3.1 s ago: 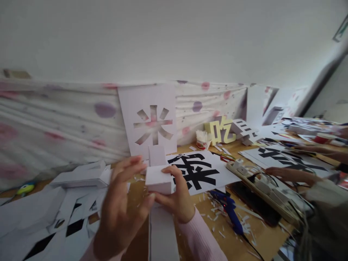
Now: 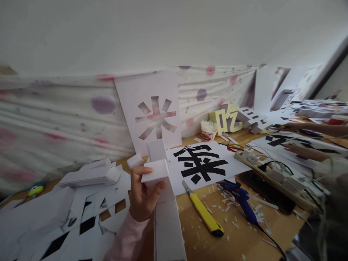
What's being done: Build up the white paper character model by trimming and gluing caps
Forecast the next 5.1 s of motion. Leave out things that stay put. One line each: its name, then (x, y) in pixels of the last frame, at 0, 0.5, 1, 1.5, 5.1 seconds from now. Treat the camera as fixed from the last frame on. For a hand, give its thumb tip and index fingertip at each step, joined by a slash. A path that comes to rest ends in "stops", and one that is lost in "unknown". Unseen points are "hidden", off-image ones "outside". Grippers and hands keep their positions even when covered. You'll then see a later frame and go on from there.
white 3D paper character model: (163, 196) (164, 196) (163, 193) (162, 187) (168, 168)

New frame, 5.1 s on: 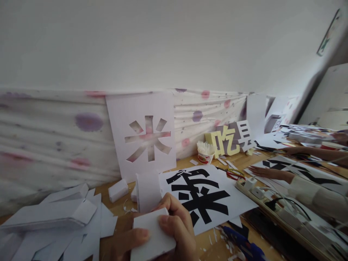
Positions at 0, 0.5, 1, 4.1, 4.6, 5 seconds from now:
white 3D paper character model: (151, 225) (151, 229) (150, 233) (152, 233) (153, 231) (154, 227)

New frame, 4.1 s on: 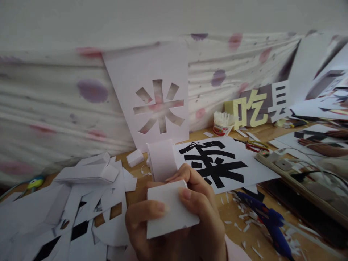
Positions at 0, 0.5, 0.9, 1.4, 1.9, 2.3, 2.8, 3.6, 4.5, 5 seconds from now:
white 3D paper character model: (169, 199) (170, 198) (171, 194) (200, 250) (153, 254) outside (146, 204) (138, 207) (141, 205) (131, 204)
yellow utility knife: hidden hidden hidden (224, 255) (224, 255) (209, 224) (241, 256) (220, 247) (206, 229) outside
right hand: (180, 192)/(182, 194) (181, 194)/(182, 195) (182, 185)/(182, 188) (215, 182)/(213, 187) (247, 251)/(234, 236) (209, 239)/(210, 227) outside/(237, 251) (214, 252)/(209, 242) (204, 239)/(207, 217) outside/(236, 249)

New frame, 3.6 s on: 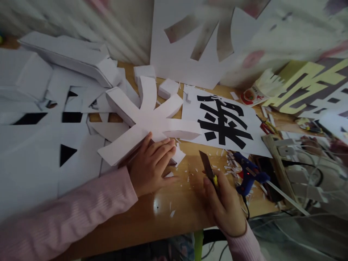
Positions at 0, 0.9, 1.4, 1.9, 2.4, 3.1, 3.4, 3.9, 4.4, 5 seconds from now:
white 3D paper character model: (146, 123) (148, 124) (141, 115) hidden hidden (213, 116) (205, 108) (205, 115) hidden (131, 117)
yellow utility knife: (213, 178) (199, 164) (215, 192) (215, 192) (215, 192) hidden hidden hidden hidden (207, 172)
left hand: (177, 170)/(177, 151) (177, 160)/(177, 150) (186, 148)/(182, 136) unknown
right hand: (205, 178)/(202, 172) (196, 169)/(202, 158) (231, 203)/(228, 183) unknown

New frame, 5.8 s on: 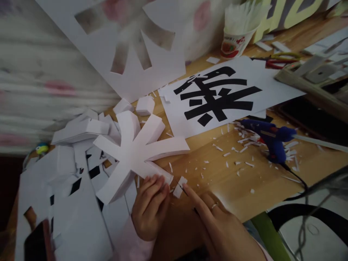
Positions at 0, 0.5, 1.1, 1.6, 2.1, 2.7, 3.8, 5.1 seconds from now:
white 3D paper character model: (135, 154) (135, 153) (135, 154) (136, 154) (136, 155) (138, 154) (138, 155) (144, 161)
yellow utility knife: (189, 194) (188, 209) (183, 213) (175, 204) (171, 196) (173, 205) (171, 203) (213, 200)
left hand: (165, 189)/(169, 189) (163, 188)/(169, 187) (161, 191)/(168, 188) (163, 187)/(169, 187) (163, 186)/(168, 187) (163, 186)/(167, 188) (162, 188)/(166, 190) (150, 172)/(163, 165)
right hand: (208, 222)/(182, 185) (205, 224)/(179, 190) (189, 218)/(171, 190) (189, 228)/(174, 194) (185, 220)/(176, 190) (192, 232)/(180, 194) (182, 221)/(174, 192) (232, 219)/(225, 196)

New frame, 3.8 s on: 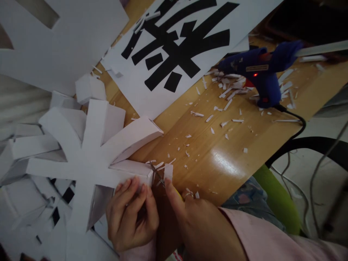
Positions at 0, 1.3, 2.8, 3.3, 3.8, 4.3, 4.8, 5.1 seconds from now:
white 3D paper character model: (92, 165) (94, 174) (131, 228) (133, 221) (135, 220) (138, 220) (132, 231) (137, 217)
yellow utility knife: (169, 187) (226, 185) (236, 179) (173, 153) (161, 157) (195, 113) (126, 145) (129, 148)
left hand: (145, 187)/(146, 190) (111, 183)/(130, 164) (124, 166)/(112, 182) (120, 186)/(105, 167) outside/(121, 199) outside/(124, 200) (132, 215)/(98, 183) (126, 188)/(116, 168)
right hand: (178, 208)/(163, 181) (228, 193)/(216, 170) (239, 191)/(218, 168) (167, 165)/(171, 161) (175, 169)/(160, 168) (201, 126)/(199, 126) (128, 154)/(141, 149) (130, 158)/(144, 148)

